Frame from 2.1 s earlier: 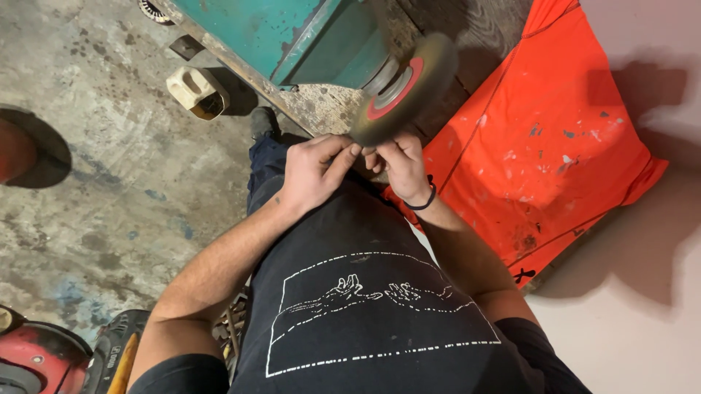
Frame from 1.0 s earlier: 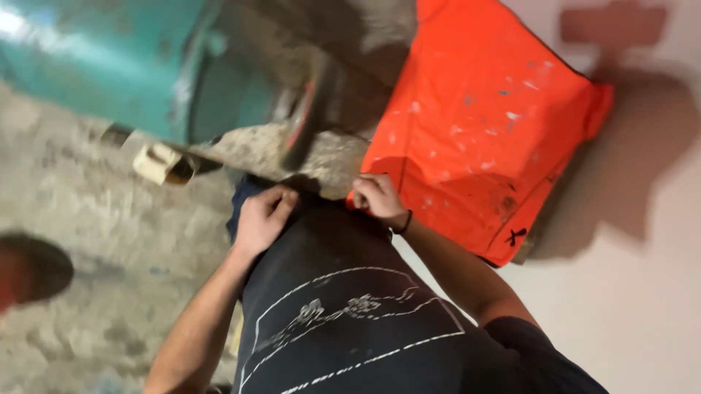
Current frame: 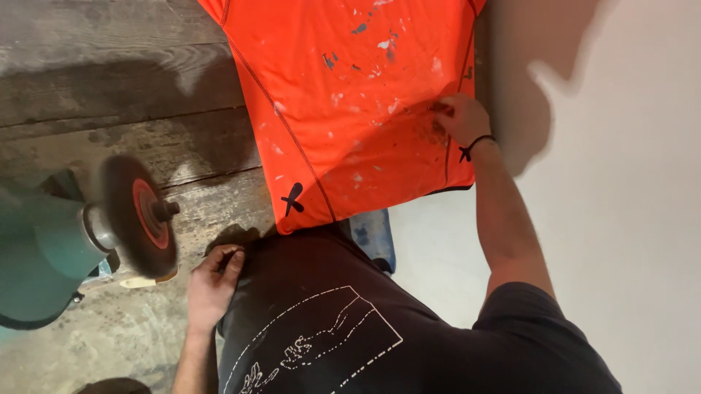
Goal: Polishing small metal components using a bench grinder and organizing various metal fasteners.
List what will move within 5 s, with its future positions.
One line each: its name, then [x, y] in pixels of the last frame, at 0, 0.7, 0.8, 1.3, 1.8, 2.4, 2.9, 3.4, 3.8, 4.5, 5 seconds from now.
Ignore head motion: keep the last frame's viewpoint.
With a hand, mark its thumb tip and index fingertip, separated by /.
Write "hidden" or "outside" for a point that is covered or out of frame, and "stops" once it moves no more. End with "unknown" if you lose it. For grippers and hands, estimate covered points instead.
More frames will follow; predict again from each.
small metal bolt: hidden [220, 252] [198, 265] [181, 268] [189, 261] [181, 266] [190, 261] [197, 257] [199, 253] [192, 258] [176, 268]
left hand: [240, 255]/[238, 249] [214, 263]/[209, 249] [199, 272]/[198, 261] [171, 280]/[172, 273] [176, 271]/[186, 269] [170, 278]/[181, 271] [174, 279]/[185, 278] [189, 275]/[186, 264] [193, 264]/[201, 263] [182, 267]/[189, 265] [165, 279]/[164, 273]
right hand: [436, 111]/[440, 101] [233, 243]/[231, 236] [207, 262]/[202, 255] [198, 260]/[205, 258] [201, 244]/[201, 250] [192, 249]/[197, 258] [203, 246]/[203, 255] [209, 243]/[213, 249] [202, 238]/[204, 249] [192, 243]/[193, 249] [188, 254]/[193, 263]

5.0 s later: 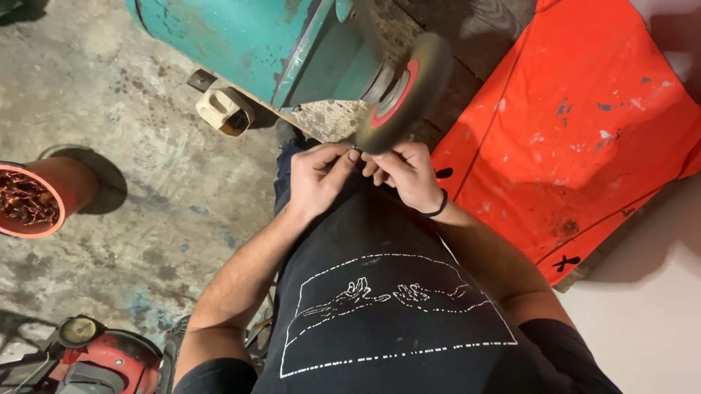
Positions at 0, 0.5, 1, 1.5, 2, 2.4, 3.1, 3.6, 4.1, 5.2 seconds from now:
left hand: [354, 153]/[354, 148] [356, 162]/[354, 151] [359, 154]/[356, 151] [363, 154]/[360, 153] [355, 155]/[354, 151] [367, 157]/[364, 158] [355, 153]/[354, 149] [364, 157]/[355, 158] [364, 154]/[355, 160] [361, 155]/[356, 147]
right hand: [379, 150]/[369, 158] [381, 160]/[374, 168] [392, 150]/[383, 149] [395, 140]/[387, 143] [385, 142]/[378, 146] [398, 140]/[392, 144] [381, 143]/[378, 156] [390, 141]/[384, 147] [391, 137]/[385, 145] [385, 148]/[383, 148]

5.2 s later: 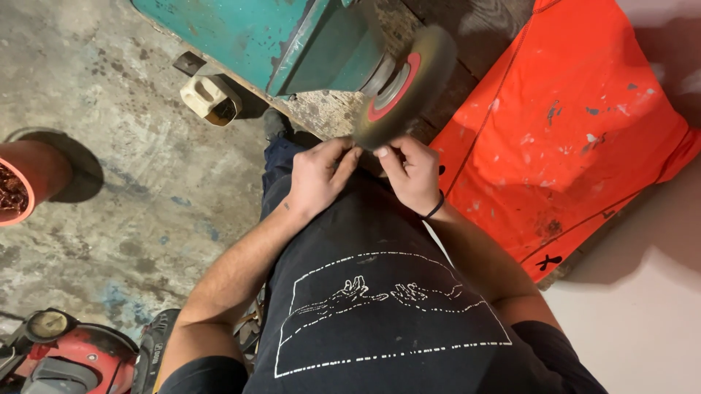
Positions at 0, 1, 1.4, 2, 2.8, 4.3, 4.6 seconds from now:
small metal bolt: [367, 149] [354, 158] [352, 147] [358, 149] [356, 157] [367, 152] [363, 151]
left hand: [358, 152]/[353, 144] [347, 160]/[348, 151] [345, 150]/[349, 146] [354, 148]/[353, 151] [350, 165]/[349, 160] [359, 153]/[360, 153] [356, 154]/[361, 154]
right hand: [382, 146]/[380, 146] [352, 166]/[354, 161] [345, 153]/[348, 157] [352, 151]/[347, 159] [352, 160]/[350, 157] [364, 157]/[362, 163] [365, 159]/[354, 166]

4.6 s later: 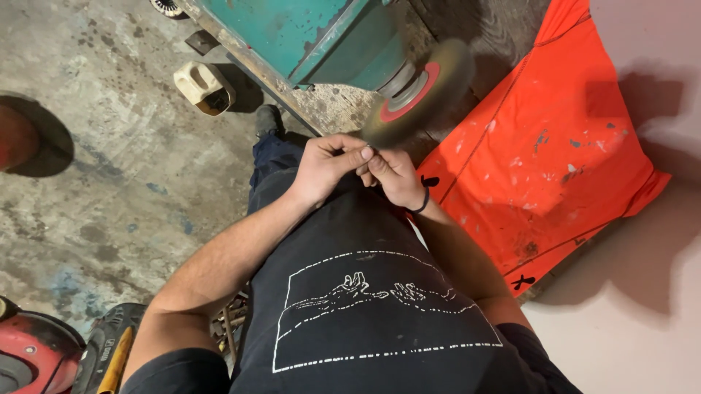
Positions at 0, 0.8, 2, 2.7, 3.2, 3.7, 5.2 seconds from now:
left hand: [366, 152]/[371, 153] [369, 148]/[369, 153] [358, 165]/[356, 165] [210, 159]/[215, 159] [218, 148]/[216, 145] [252, 41]/[237, 39] [335, 178]/[329, 178]
right hand: [372, 159]/[360, 166] [372, 153]/[366, 163] [362, 164]/[352, 163] [324, 177]/[323, 176] [328, 186]/[327, 182] [329, 194]/[327, 186] [377, 310]/[378, 300]

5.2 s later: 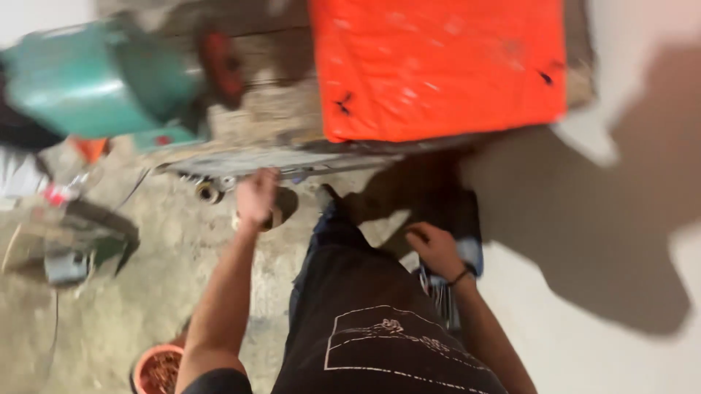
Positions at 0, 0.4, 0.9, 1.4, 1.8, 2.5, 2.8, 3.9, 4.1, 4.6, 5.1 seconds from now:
small metal bolt: hidden hidden hidden outside [312, 100] [257, 122] [261, 121] [266, 128] stops
left hand: [271, 176]/[274, 181] [159, 150]/[156, 154] [192, 155]/[193, 159] [324, 136]/[320, 138] [313, 113]/[308, 102] [256, 126]/[258, 126] [258, 127]/[256, 127] [257, 131]/[259, 130] [259, 131]/[260, 129] [254, 124]/[258, 123] [249, 122]/[253, 120]
right hand: [408, 237]/[409, 230] [384, 103]/[387, 98] [404, 10]/[407, 3] outside [316, 93]/[315, 86] [261, 115]/[261, 112] [267, 116]/[266, 115] [273, 124]/[277, 130] [273, 121]/[280, 130] [276, 118]/[278, 123] [275, 119]/[275, 125]

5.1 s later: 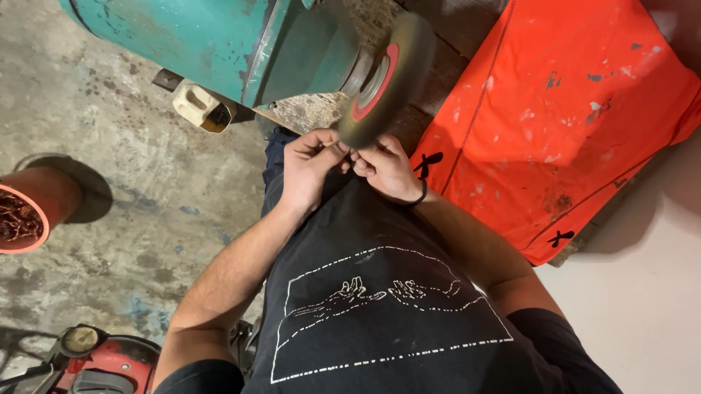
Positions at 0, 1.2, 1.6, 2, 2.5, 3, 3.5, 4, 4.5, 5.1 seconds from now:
small metal bolt: [349, 151] [350, 151] [349, 150] [351, 151] [352, 150] [352, 149] [353, 147] [346, 145] [346, 143] [304, 151]
left hand: [341, 143]/[346, 142] [340, 152]/[342, 152] [342, 143]/[346, 142] [344, 143]/[346, 146] [343, 144]/[344, 148] [344, 151]/[342, 148] [346, 146]/[341, 147] [341, 150]/[340, 148] [340, 143]/[347, 148] [294, 157]/[297, 158]
right hand: [363, 144]/[358, 149] [360, 153]/[358, 155] [363, 142]/[361, 149] [363, 140]/[361, 149] [364, 141]/[361, 152] [363, 142]/[357, 153] [364, 139]/[356, 147] [359, 149]/[356, 149] [357, 145]/[355, 142] [341, 168]/[338, 165]

